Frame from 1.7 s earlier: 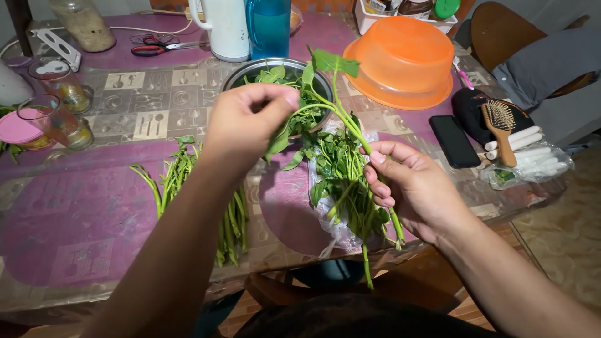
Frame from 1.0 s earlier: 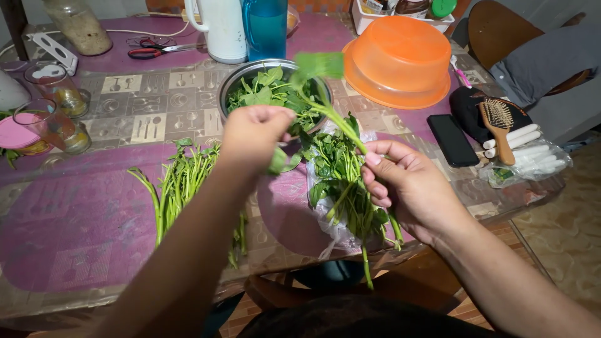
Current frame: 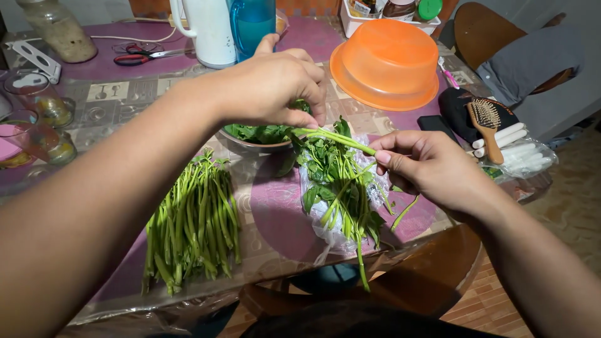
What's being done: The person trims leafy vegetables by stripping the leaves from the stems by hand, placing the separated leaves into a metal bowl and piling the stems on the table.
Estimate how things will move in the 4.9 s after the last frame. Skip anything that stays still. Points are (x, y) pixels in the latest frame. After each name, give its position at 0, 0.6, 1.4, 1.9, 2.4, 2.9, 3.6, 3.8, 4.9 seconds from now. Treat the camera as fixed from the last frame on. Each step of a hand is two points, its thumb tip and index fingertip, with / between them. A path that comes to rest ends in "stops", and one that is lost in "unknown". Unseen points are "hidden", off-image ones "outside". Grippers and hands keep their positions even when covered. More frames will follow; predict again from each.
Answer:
long leafy green stalk: (362, 147) (360, 165) (183, 177) (161, 205) hidden hidden hidden hidden hidden
short leafy green stem: (406, 211) (406, 211) (408, 206) (409, 204) (401, 193) (344, 198) (156, 222) (160, 222) hidden
thin leafy green stalk: hidden hidden hidden hidden hidden hidden (369, 173) (369, 176) (356, 152)
left hand: (306, 133)/(312, 124) (302, 69)/(302, 57) (204, 219)/(189, 227) (169, 222)/(155, 224) (185, 207)/(180, 206) (305, 207)/(305, 199) (174, 231)/(157, 233) (182, 216)/(170, 215) (325, 143)/(318, 134)
right hand: (380, 157)/(368, 157) (371, 174)/(364, 174) (360, 187)/(356, 186) (404, 208)/(419, 213) (404, 188)/(403, 193) (357, 180)/(349, 180) (366, 175)/(375, 184) (365, 172)/(370, 179) (372, 166)/(358, 155)

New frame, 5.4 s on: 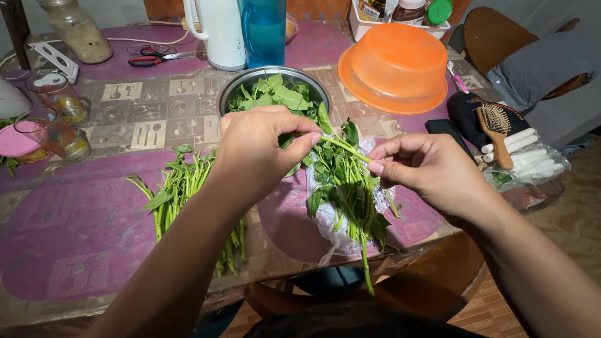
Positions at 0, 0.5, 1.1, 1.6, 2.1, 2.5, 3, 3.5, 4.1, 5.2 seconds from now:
thin leafy green stalk: (359, 155) (369, 155) (381, 161) (177, 206) (170, 199) hidden hidden hidden hidden hidden
small leaf sprig: hidden hidden hidden hidden (394, 192) (406, 111) (312, 104) hidden hidden hidden
green stalk with broad leaf: hidden hidden hidden hidden hidden hidden hidden (377, 210) (365, 190) (382, 182)
left hand: (316, 141)/(315, 134) (286, 128)/(288, 129) (316, 112)/(308, 122) (196, 215)/(183, 219) (180, 205)/(165, 191) (237, 174)/(236, 164) (320, 114)/(318, 119) (291, 148)/(285, 154) (324, 217)/(322, 214) (363, 168)/(374, 158)
right hand: (376, 168)/(371, 163) (378, 168)/(376, 163) (380, 148)/(376, 137) (382, 183)/(384, 184) (396, 199)/(402, 198) (415, 142)/(415, 137) (365, 170)/(362, 150) (387, 208)/(382, 204) (364, 182)/(365, 185) (392, 184)/(386, 179)

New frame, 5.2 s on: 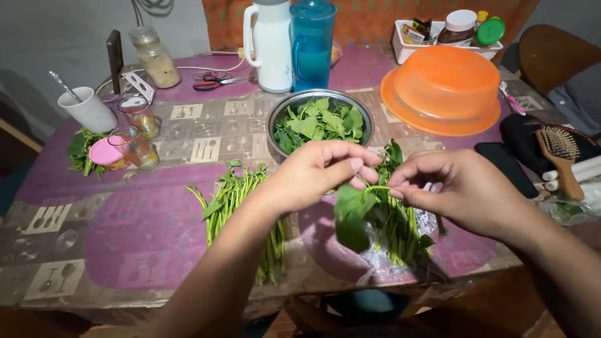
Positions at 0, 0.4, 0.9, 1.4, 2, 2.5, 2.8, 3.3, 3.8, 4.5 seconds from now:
green stalk with broad leaf: (387, 189) (373, 167) (385, 181) (370, 180) (352, 166) (308, 167) (207, 194) hidden hidden hidden
thick leafy green stalk: hidden hidden hidden hidden hidden hidden hidden (392, 206) (387, 194) (422, 157)
left hand: (367, 173)/(379, 165) (359, 166)/(356, 163) (309, 78)/(307, 74) (368, 190)/(370, 193) (348, 177)/(351, 179) (300, 182)/(305, 183) (217, 186)/(212, 185) (220, 189)/(208, 183) (312, 210)/(313, 200) (327, 223)/(330, 216)
right hand: (398, 192)/(393, 187) (372, 167)/(371, 160) (379, 167)/(380, 164) (395, 128)/(390, 132) (380, 164)/(379, 160) (358, 141)/(360, 145) (343, 84)/(340, 62) (391, 204)/(398, 209) (383, 196)/(388, 198) (408, 149)/(416, 159)

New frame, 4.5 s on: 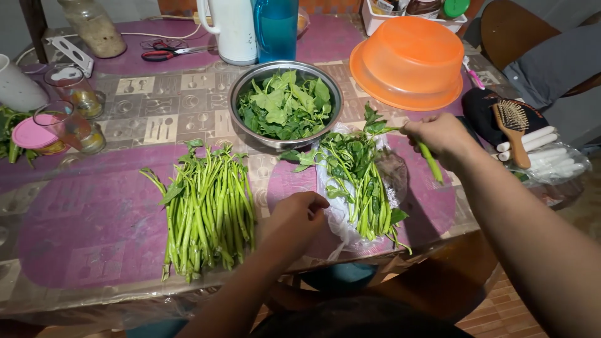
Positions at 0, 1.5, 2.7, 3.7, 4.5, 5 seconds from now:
thick leafy green stalk: (413, 139) (407, 122) (389, 130) (420, 131) (382, 131) (381, 148)
left hand: (322, 212)/(324, 205) (287, 80)/(287, 78) (318, 123)/(312, 125) (350, 82)/(356, 90) (297, 149)/(301, 153) (304, 112)/(292, 102)
right hand: (400, 131)/(407, 142) (410, 117)/(405, 128) (399, 144)/(398, 129) (418, 115)/(410, 118) (402, 139)/(398, 131) (383, 143)/(383, 143)

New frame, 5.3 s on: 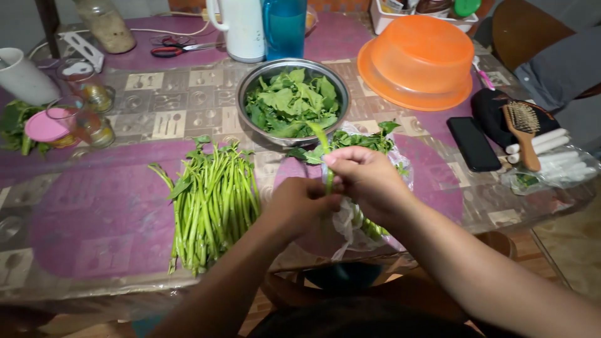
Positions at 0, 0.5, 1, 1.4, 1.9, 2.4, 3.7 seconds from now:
thick leafy green stalk: (328, 169) (188, 200) (186, 193) hidden hidden hidden hidden
leafy green stalk: hidden hidden hidden (387, 195) (397, 168) (431, 112) (406, 145)
left hand: (334, 201)/(331, 201) (196, 205)/(185, 199) (185, 197)/(179, 190) (233, 177)/(234, 167) (337, 213)/(342, 205) (331, 211)/(336, 203) (361, 91)/(358, 84)
right hand: (332, 158)/(330, 157) (398, 159)/(395, 159) (383, 186)/(393, 187) (380, 196)/(391, 198) (395, 159)/(402, 160) (431, 117)/(444, 115) (403, 133)/(392, 135)

